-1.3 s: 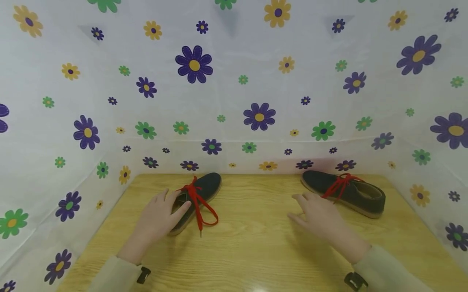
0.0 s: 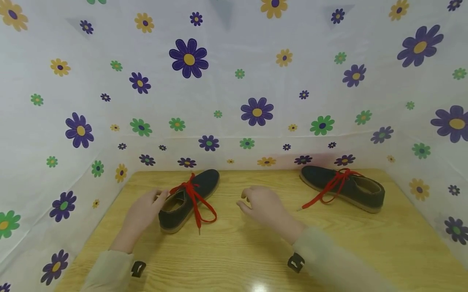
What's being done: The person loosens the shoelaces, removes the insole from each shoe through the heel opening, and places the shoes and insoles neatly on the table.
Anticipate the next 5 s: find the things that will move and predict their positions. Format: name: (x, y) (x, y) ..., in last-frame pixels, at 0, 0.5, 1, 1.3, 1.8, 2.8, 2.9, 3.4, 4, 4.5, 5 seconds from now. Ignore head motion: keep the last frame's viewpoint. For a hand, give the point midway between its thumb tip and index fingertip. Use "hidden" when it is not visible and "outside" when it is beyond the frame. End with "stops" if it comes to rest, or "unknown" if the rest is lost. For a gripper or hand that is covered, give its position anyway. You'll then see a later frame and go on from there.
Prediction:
dark navy shoe with red laces: (189, 199) (189, 199) (189, 199) (189, 199) (190, 199) (194, 200) (195, 201) (201, 203) (215, 207) (226, 213) (239, 222)
red shoelace: (192, 192) (192, 192) (192, 192) (192, 192) (191, 192) (193, 190) (194, 190) (201, 191) (212, 195) (222, 201) (234, 212)
left hand: (164, 189) (164, 193) (166, 194) (167, 197) (166, 199) (177, 205) (178, 205) (186, 206) (202, 212) (214, 219) (228, 233)
right hand: (233, 198) (218, 204) (205, 209) (197, 211) (188, 209) (195, 202) (197, 202) (208, 205) (224, 208) (238, 211) (257, 215)

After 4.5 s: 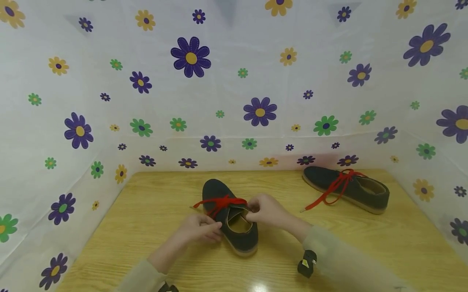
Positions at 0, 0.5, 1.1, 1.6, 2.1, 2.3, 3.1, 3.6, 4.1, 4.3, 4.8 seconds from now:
dark navy shoe with red laces: (230, 216) (243, 226) (254, 236) (254, 234) stops
red shoelace: (224, 203) (237, 214) (251, 226) (252, 225) (252, 226) (251, 227) (251, 227) (252, 227) stops
left hand: (216, 221) (231, 236) (246, 251) (245, 250) (228, 234) (220, 228) (203, 217) (204, 219) (204, 222) stops
right hand: (241, 212) (260, 216) (272, 217) (265, 214) (271, 213) (275, 214) (282, 221) (282, 219) (280, 214) stops

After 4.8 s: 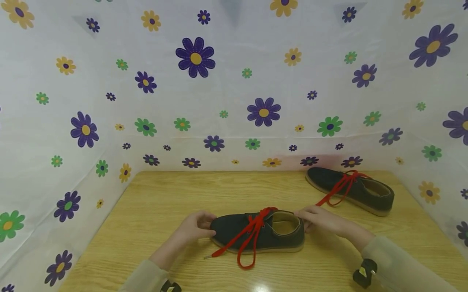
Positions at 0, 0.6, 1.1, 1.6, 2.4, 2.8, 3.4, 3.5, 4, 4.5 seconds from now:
right hand: (283, 214) (280, 204) (265, 202) (255, 205) (256, 211) (254, 210) (257, 204) (257, 201) (259, 191) (258, 206)

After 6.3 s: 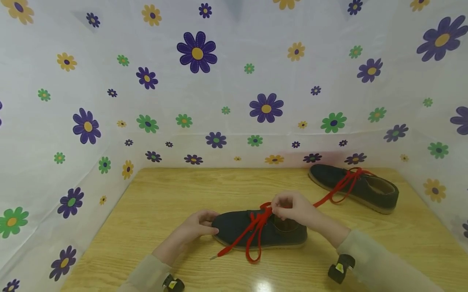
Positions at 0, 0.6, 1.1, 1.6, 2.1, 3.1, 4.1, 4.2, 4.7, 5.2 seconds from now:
right hand: (263, 208) (258, 208) (259, 203) (261, 198) (259, 205) (257, 207) (258, 205) (258, 207) (263, 195) (257, 204)

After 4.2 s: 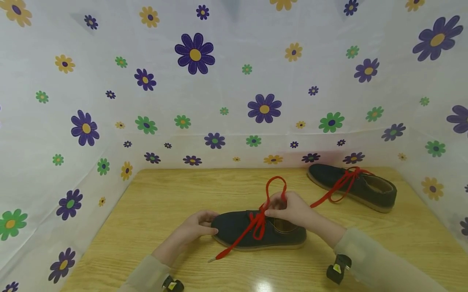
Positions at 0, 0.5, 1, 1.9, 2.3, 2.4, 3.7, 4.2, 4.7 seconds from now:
red shoelace: (261, 217) (263, 215) (261, 217) (264, 215) (262, 216) (262, 216) (264, 213) (262, 217) (258, 229)
right hand: (257, 207) (262, 195) (256, 204) (263, 192) (256, 206) (257, 207) (271, 187) (258, 214) (247, 259)

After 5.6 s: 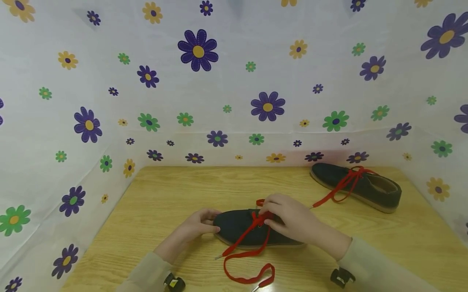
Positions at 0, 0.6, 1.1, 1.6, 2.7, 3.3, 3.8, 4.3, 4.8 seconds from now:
red shoelace: (260, 229) (266, 227) (265, 227) (265, 228) (268, 230) stops
right hand: (254, 214) (265, 205) (261, 208) (260, 208) (256, 210) (260, 203) (259, 208) (259, 204) (260, 202)

